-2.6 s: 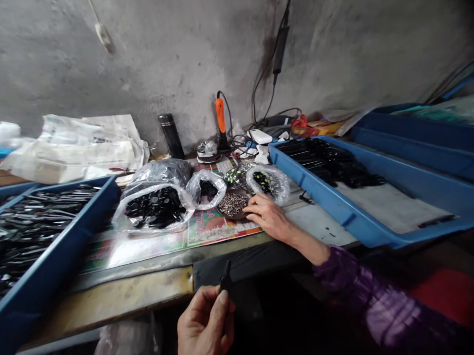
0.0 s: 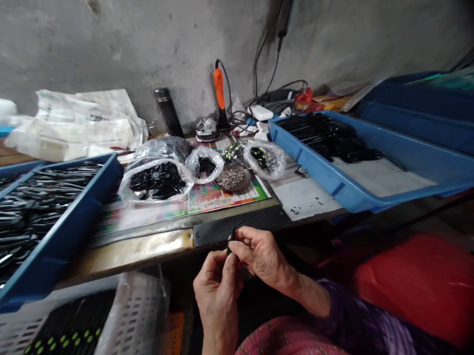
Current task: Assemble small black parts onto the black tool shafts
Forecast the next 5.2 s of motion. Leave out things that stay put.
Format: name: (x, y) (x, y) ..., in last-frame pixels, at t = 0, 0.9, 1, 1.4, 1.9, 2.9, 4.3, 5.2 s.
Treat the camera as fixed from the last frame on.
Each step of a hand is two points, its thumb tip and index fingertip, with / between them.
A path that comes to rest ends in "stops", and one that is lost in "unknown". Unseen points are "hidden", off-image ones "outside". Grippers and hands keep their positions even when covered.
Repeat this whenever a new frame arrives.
black tool shaft: (230, 241) (229, 240) (229, 238) (231, 244) (242, 260) (234, 250) (237, 254) (242, 263)
left hand: (238, 254)/(236, 262) (235, 254)/(235, 262) (235, 254)/(234, 263) (236, 257)/(235, 265) (247, 264)/(244, 273) (239, 261)/(239, 271) (243, 261)/(243, 272) (248, 264)/(245, 277)
right hand: (227, 245)/(238, 253) (225, 248)/(231, 249) (225, 248)/(230, 249) (228, 246)/(230, 247) (237, 237)/(241, 253) (231, 256)/(231, 253) (232, 250)/(234, 254) (236, 244)/(240, 258)

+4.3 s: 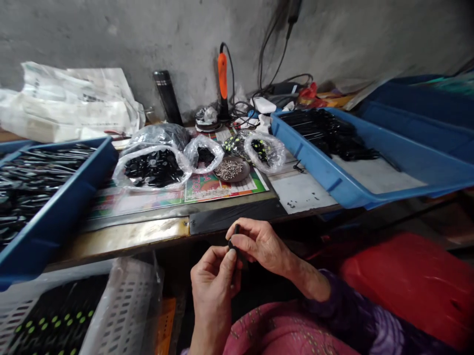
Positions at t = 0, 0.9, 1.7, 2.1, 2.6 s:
black tool shaft: (233, 242) (237, 250) (235, 240) (236, 240) (236, 249)

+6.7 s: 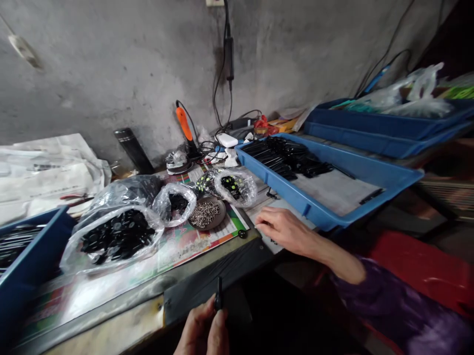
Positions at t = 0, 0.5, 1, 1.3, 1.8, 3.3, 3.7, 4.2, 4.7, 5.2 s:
black tool shaft: hidden hidden hidden (220, 301) (221, 309) (219, 325) (218, 329) (214, 331) (208, 332) (212, 335)
small black cap with green dot: (242, 234) (242, 234) (238, 255) (234, 273) (226, 314) (223, 331) (222, 335) (218, 341) stops
right hand: (260, 224)/(263, 234) (256, 231)/(251, 237) (245, 228)/(243, 234) (240, 239)/(238, 245) (229, 317)/(229, 320) (218, 346)/(226, 301) (216, 350)/(231, 308) (224, 348)/(220, 348) (216, 348)/(217, 339) outside/(222, 320)

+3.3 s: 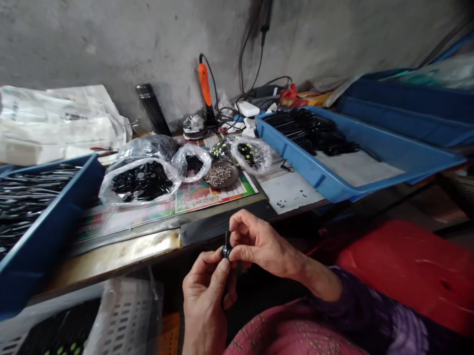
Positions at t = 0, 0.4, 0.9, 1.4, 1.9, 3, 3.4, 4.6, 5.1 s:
black tool shaft: (226, 248) (225, 250) (222, 252) (217, 251) (220, 253) (213, 252) (213, 253) (213, 253) (210, 256)
small black cap with green dot: (230, 252) (229, 253) (225, 256) (223, 254) (224, 256) (217, 253) (216, 255) (217, 255) (215, 260)
left hand: (229, 261)/(225, 259) (229, 262)/(224, 260) (226, 260)/(221, 260) (223, 262)/(218, 261) (224, 264)/(223, 261) (217, 261)/(215, 261) (217, 264)/(215, 260) (217, 264)/(213, 261) (216, 268)/(211, 263)
right hand: (226, 258)/(233, 235) (224, 259)/(237, 239) (230, 260)/(226, 260) (224, 258)/(225, 255) (220, 263)/(228, 247) (218, 260)/(219, 253) (217, 263)/(219, 257) (216, 267)/(218, 249) (216, 269)/(215, 256)

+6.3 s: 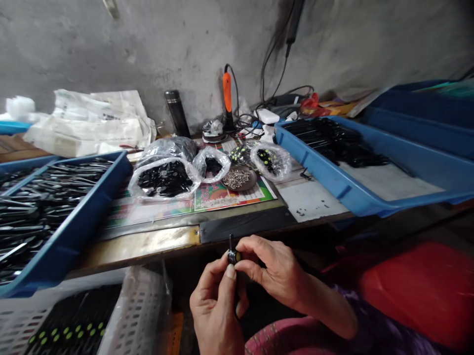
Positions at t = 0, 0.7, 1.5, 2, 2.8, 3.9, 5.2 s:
left hand: (238, 263)/(232, 261) (238, 262)/(231, 261) (238, 264)/(231, 261) (238, 262)/(235, 264) (235, 264)/(232, 265) (238, 275)/(235, 265) (230, 270)/(228, 268)
right hand: (239, 263)/(240, 255) (236, 265)/(237, 253) (237, 265)/(238, 256) (233, 260)/(244, 252) (236, 265)/(237, 259) (232, 276)/(240, 247) (231, 270)/(235, 260)

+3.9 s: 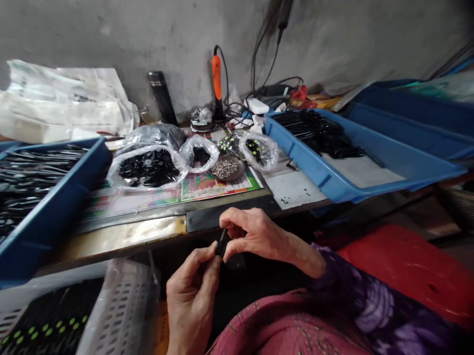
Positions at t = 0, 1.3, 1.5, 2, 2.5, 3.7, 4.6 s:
black tool shaft: (221, 246) (211, 244) (212, 245) (208, 245) (209, 246) (210, 247) (205, 248)
small black cap with green dot: hidden (216, 245) (217, 246) (213, 248) (211, 248) (213, 250) (208, 250)
left hand: (223, 259)/(220, 250) (215, 255)/(214, 254) (216, 257)/(213, 255) (212, 256)/(211, 252) (211, 256)/(213, 252) (213, 258)/(212, 254) (208, 261)/(207, 256)
right hand: (217, 261)/(225, 233) (216, 255)/(220, 246) (217, 257)/(218, 244) (215, 256)/(217, 247) (215, 251)/(217, 235) (208, 245)/(207, 214) (203, 256)/(214, 243)

